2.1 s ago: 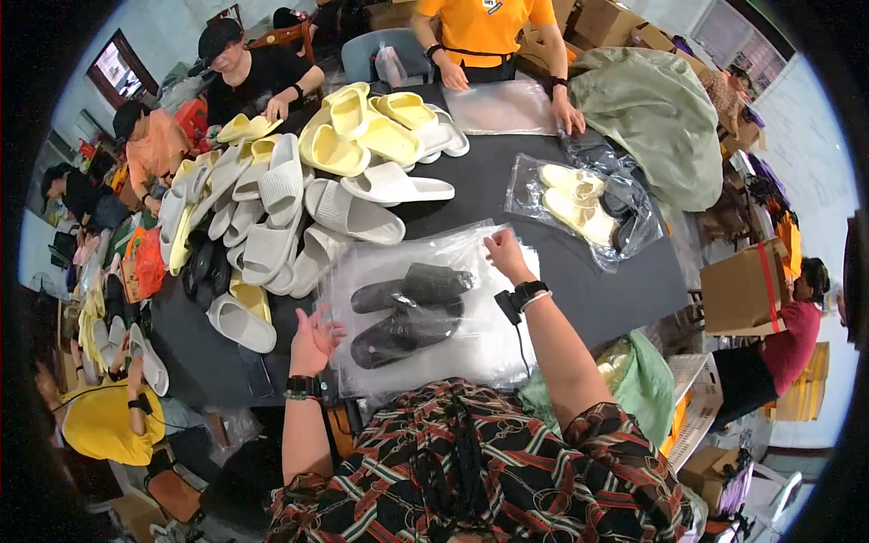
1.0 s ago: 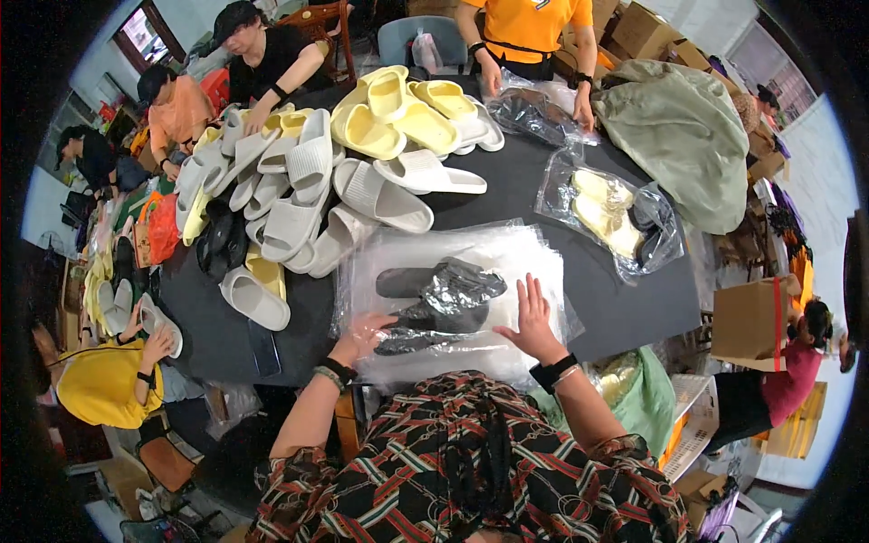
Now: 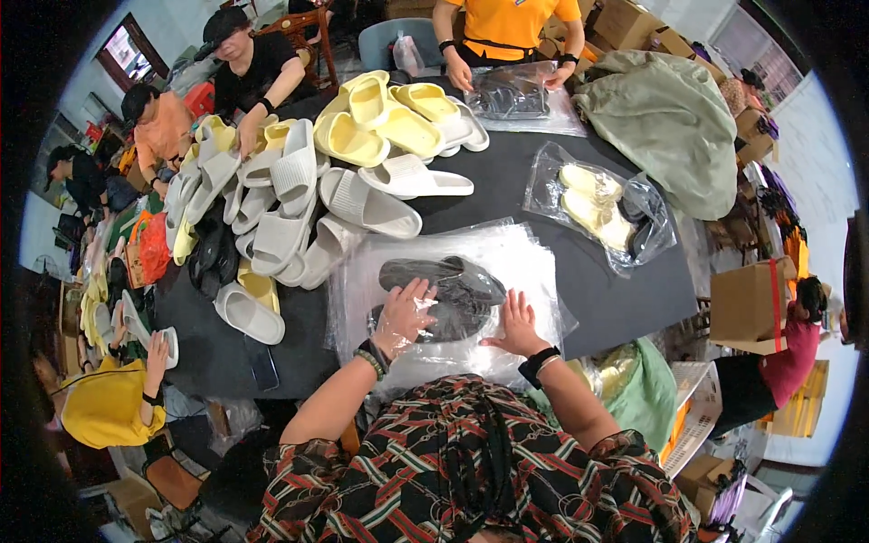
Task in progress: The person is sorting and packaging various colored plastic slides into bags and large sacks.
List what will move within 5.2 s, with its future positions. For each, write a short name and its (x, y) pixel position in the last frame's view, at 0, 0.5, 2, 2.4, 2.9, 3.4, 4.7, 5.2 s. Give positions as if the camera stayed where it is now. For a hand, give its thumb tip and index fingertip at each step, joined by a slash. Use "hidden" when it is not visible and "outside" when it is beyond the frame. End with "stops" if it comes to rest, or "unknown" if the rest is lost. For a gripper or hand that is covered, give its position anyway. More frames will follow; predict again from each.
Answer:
pair of black slides: (437, 301) (439, 300) (444, 343) (433, 328) (398, 295) (488, 299) (482, 294) (480, 290)
left hand: (433, 320)/(436, 289) (430, 299)/(438, 283) (430, 352)/(436, 338) (419, 333)/(421, 320) (388, 291)/(386, 281) (483, 287)/(487, 278) (475, 302)/(475, 266) (483, 297)/(485, 277)
right hand: (481, 346)/(508, 295) (480, 346)/(506, 295) (519, 281)/(502, 251) (506, 317)/(520, 279) (499, 357)/(505, 330) (487, 370)/(487, 341) stops

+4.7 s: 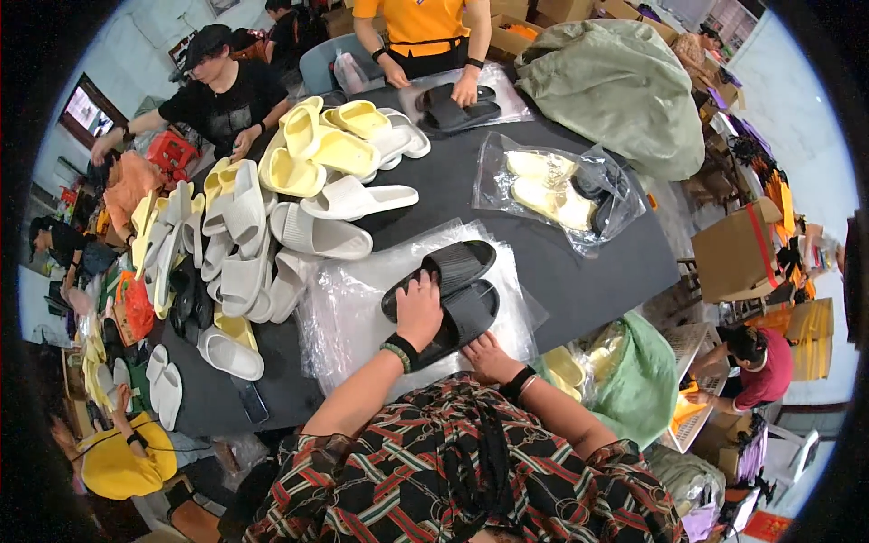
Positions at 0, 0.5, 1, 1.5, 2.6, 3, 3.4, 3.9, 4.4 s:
pair of black slides: (445, 299) (444, 295) (380, 311) (403, 329) (325, 340) (240, 250) (249, 281) stops
red plastic bag: (134, 307) (134, 307) (134, 307) (134, 307) (134, 307) (134, 307) (171, 239) (168, 227) (151, 235)
left hand: (437, 308)/(431, 273) (444, 302)/(443, 282) (371, 320)/(368, 317) (396, 346)/(393, 348) (304, 352)/(303, 344) (232, 244)/(217, 236) (165, 242)/(182, 256) (174, 231)/(176, 224) (156, 266)/(157, 253)
right hand: (466, 371)/(463, 346) (469, 371)/(465, 344) (468, 369)/(461, 333) (469, 368)/(463, 329) (495, 362)/(477, 336) (492, 352)/(479, 331) (491, 378)/(488, 337) (475, 384)/(489, 339) (473, 382)/(485, 334)

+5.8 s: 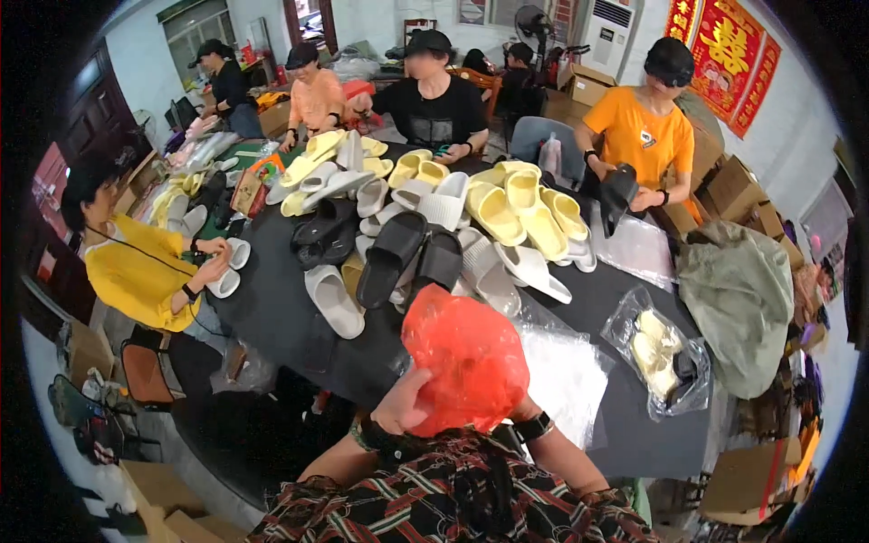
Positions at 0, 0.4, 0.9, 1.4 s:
red plastic bag: (464, 360) (446, 363) (480, 339) (473, 358)
left hand: (437, 371)/(449, 353) (439, 365)/(431, 339) (420, 363)/(416, 349) (443, 353)/(447, 342)
right hand: (488, 374)/(473, 347) (494, 376)/(462, 362) (505, 355)/(500, 336) (485, 368)/(479, 349)

